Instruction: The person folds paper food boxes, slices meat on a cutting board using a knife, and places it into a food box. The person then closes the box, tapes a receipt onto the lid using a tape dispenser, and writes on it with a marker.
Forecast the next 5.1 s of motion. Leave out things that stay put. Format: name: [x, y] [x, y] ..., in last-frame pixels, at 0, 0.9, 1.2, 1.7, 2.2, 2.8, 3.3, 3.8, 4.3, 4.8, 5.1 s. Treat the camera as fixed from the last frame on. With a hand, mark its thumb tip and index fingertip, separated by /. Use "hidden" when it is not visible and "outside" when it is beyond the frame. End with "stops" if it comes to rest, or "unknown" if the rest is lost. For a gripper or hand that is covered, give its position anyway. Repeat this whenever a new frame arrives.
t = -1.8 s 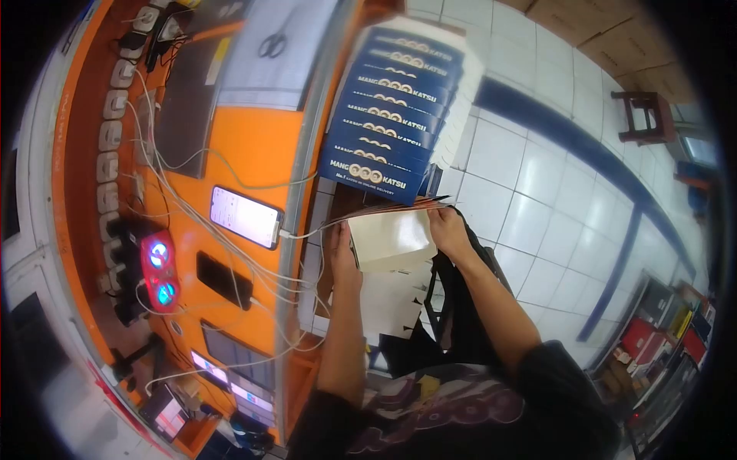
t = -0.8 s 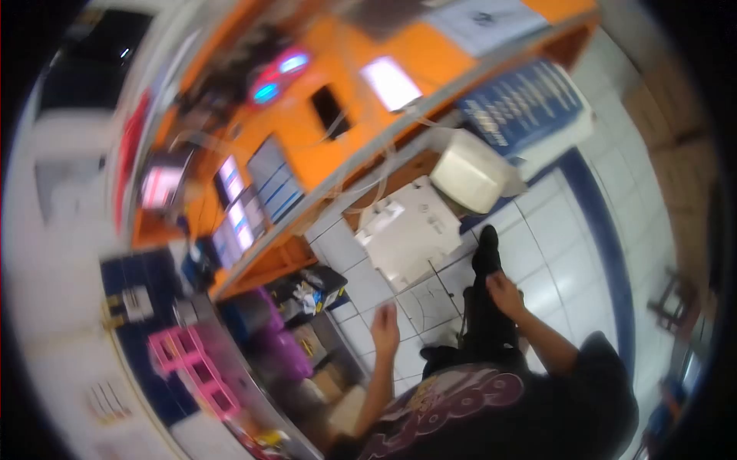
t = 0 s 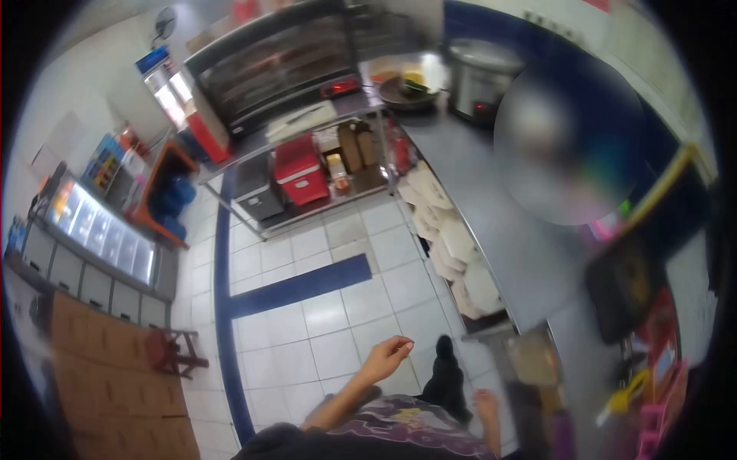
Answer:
printed paper takeaway box of noodles: [415, 79] [403, 66] [408, 69] [401, 59] [397, 72] [436, 119] [443, 131] stops
white-handled kitchen knife: [302, 116] [302, 116] [302, 116] [302, 116] [302, 116] [302, 116] [302, 116] [302, 116] [297, 119] [287, 105] [287, 105]
clear plastic glove: hidden hidden hidden hidden hidden hidden hidden [297, 89] [298, 120] [287, 82] [285, 82]
left hand: [411, 347]/[410, 344] [275, 184]/[278, 190] [287, 131]/[289, 137] [327, 98]/[328, 104] [347, 93]/[350, 98] [356, 95]/[358, 100] [355, 97]/[357, 107] [325, 100]/[321, 98] [280, 127]/[277, 125] [288, 88]/[289, 92] [286, 88]/[289, 90]
right hand: [476, 391]/[476, 391] [426, 84]/[422, 96] [427, 81]/[423, 90] [416, 70]/[418, 76] [411, 83]/[412, 87] [431, 119]/[435, 131] [379, 90]/[375, 97] [322, 80]/[310, 92] [311, 111]/[314, 114] [289, 92]/[290, 91] [289, 87]/[291, 87]

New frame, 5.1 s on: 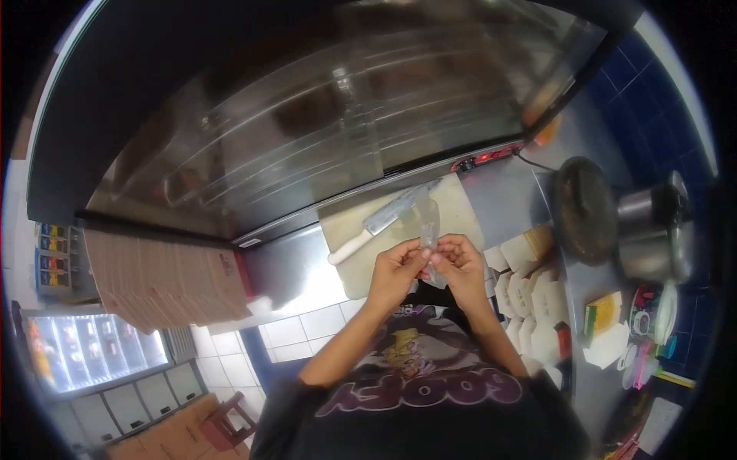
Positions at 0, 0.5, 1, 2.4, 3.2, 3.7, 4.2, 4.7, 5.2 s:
white-handled kitchen knife: [382, 220] [382, 220] [382, 220] [390, 215] [413, 243] [403, 246] [429, 229] [432, 219] [443, 221]
clear plastic glove: [427, 230] [439, 225] [443, 201] [551, 49] [538, 33] [528, 181] [466, 251] [461, 254] [464, 258]
piece of fried meat: hidden hidden hidden hidden hidden [489, 146] [435, 229] stops
left hand: [427, 249]/[430, 246] [417, 235]/[413, 239] [474, 250]/[469, 248] [365, 253]/[357, 241] [400, 288]/[387, 284] [387, 294]/[377, 279] [393, 281]/[412, 250] [397, 255]/[421, 229] [410, 253]/[437, 227]
right hand: [440, 249]/[443, 244] [446, 252]/[441, 245] [465, 215]/[445, 211] [522, 23]/[518, 12] outside [496, 175]/[512, 147] [443, 246]/[448, 226] [440, 244]/[446, 228] [442, 245]/[453, 229]

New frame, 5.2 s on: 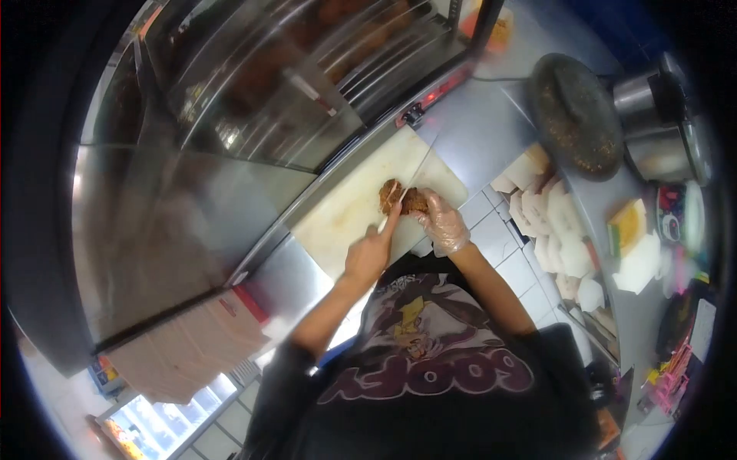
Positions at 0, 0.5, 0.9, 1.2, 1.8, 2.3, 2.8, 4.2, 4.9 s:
white-handled kitchen knife: [404, 193] [410, 190] [415, 191] [418, 193] [424, 182] [351, 248] [382, 230] [362, 217] [338, 221]
clear plastic glove: [443, 223] [447, 221] [450, 220] [452, 215] [451, 214] [398, 207] [593, 216] [425, 212] [412, 204]
piece of fried meat: [402, 199] [404, 198] [403, 197] [403, 198] [401, 194] [391, 196] [592, 189] hidden hidden
left hand: [382, 239]/[398, 203] [388, 242]/[395, 208] [392, 241]/[402, 206] [396, 255]/[399, 222] [405, 230]/[414, 195] [348, 299]/[339, 276] [351, 264]/[346, 243] [349, 246]/[335, 231] [352, 267]/[327, 255]
right hand: [416, 215]/[423, 192] [418, 215]/[431, 188] [421, 214]/[431, 190] [427, 214]/[441, 185] [427, 210]/[438, 185] [371, 205]/[378, 191] [581, 183]/[593, 174] [468, 180]/[440, 182] [419, 195]/[414, 192]

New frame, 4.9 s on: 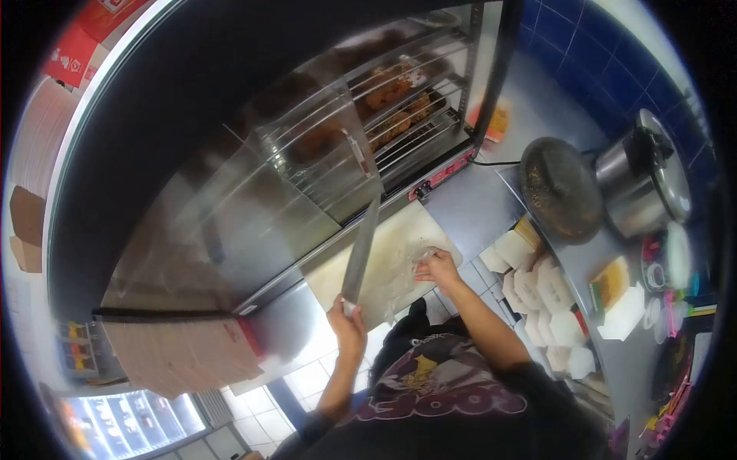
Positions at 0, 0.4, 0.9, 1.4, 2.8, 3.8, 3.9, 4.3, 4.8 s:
printed paper takeaway box of noodles: [610, 284] [610, 284] [610, 284] [610, 284] [654, 402] [651, 415] [651, 416] [653, 417] hidden
white-handled kitchen knife: [358, 260] [387, 281] [375, 263] [436, 289] hidden hidden hidden hidden hidden
clear plastic glove: [415, 264] [386, 270] [386, 270] hidden hidden hidden hidden hidden hidden
sliding glass door of the food warmer: [322, 155] [322, 155] [339, 137] [435, 121] hidden hidden hidden hidden hidden
left hand: [358, 309]/[339, 295] [365, 319]/[357, 306] [360, 291]/[337, 272] [482, 263]/[495, 275] [649, 408]/[652, 400] stops
right hand: [421, 257]/[417, 255] [436, 214]/[438, 211] [387, 155]/[388, 146] [498, 278]/[506, 249] outside outside outside outside unknown

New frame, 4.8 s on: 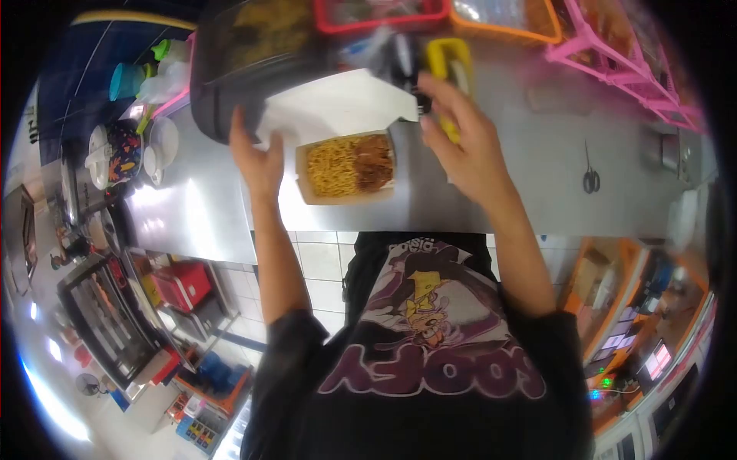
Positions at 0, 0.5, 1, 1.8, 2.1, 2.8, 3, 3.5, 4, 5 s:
printed paper takeaway box of noodles: [347, 168] [325, 176] [331, 181] [340, 174] [338, 181] [484, 242] [541, 213] [550, 189] [550, 188] [544, 194]
piece of fried meat: [373, 163] [353, 173] [361, 189] hidden hidden hidden hidden hidden hidden hidden
left hand: [261, 128]/[232, 113] [273, 153]/[258, 125] [295, 184]/[291, 167] [305, 170]/[309, 167] [302, 167]/[289, 145] [450, 252]/[487, 236] [512, 219]/[525, 206] [471, 118]/[465, 118] [535, 202]/[530, 201] [437, 150]/[427, 151]
right hand: [423, 125]/[423, 86] [389, 159]/[372, 127] [386, 188]/[378, 148] [380, 161]/[391, 153] [365, 159]/[369, 122] [481, 277]/[485, 240] [528, 242]/[549, 215] [539, 219]/[558, 191] [541, 216]/[559, 188] [526, 203]/[563, 185]

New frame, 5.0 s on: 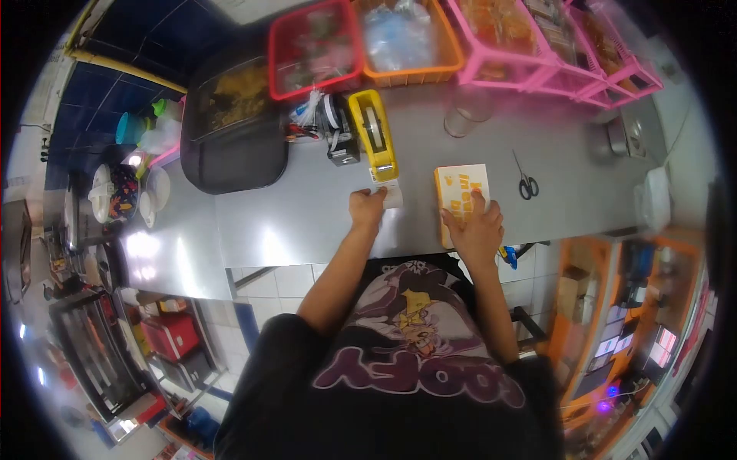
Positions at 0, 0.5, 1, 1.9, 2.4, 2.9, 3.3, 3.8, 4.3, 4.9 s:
printed paper takeaway box of noodles: [463, 204] [450, 206] [444, 205] [445, 206] [446, 206] [445, 206] [446, 207] [449, 205] [439, 205] [435, 200]
white paper receipt: [389, 194] [461, 204] [459, 206] [455, 202] [454, 203] [455, 200] [454, 202] [453, 204] [454, 208] [449, 205]
left hand: [372, 188]/[366, 191] [462, 200]/[451, 198] [333, 137]/[333, 144] [394, 194]/[392, 195] [449, 180]/[443, 155] [377, 154]/[379, 158] [383, 178]/[385, 179] [450, 230]/[435, 218] [309, 134]/[305, 142] [351, 163]/[353, 164]
right hand: [447, 216]/[481, 191] [481, 212]/[488, 201] [458, 216]/[466, 194] [458, 213]/[473, 185] [461, 209]/[476, 181] [460, 208]/[467, 179] [459, 218]/[461, 207] [468, 224]/[465, 209] [441, 248]/[455, 210] [442, 230]/[453, 200]

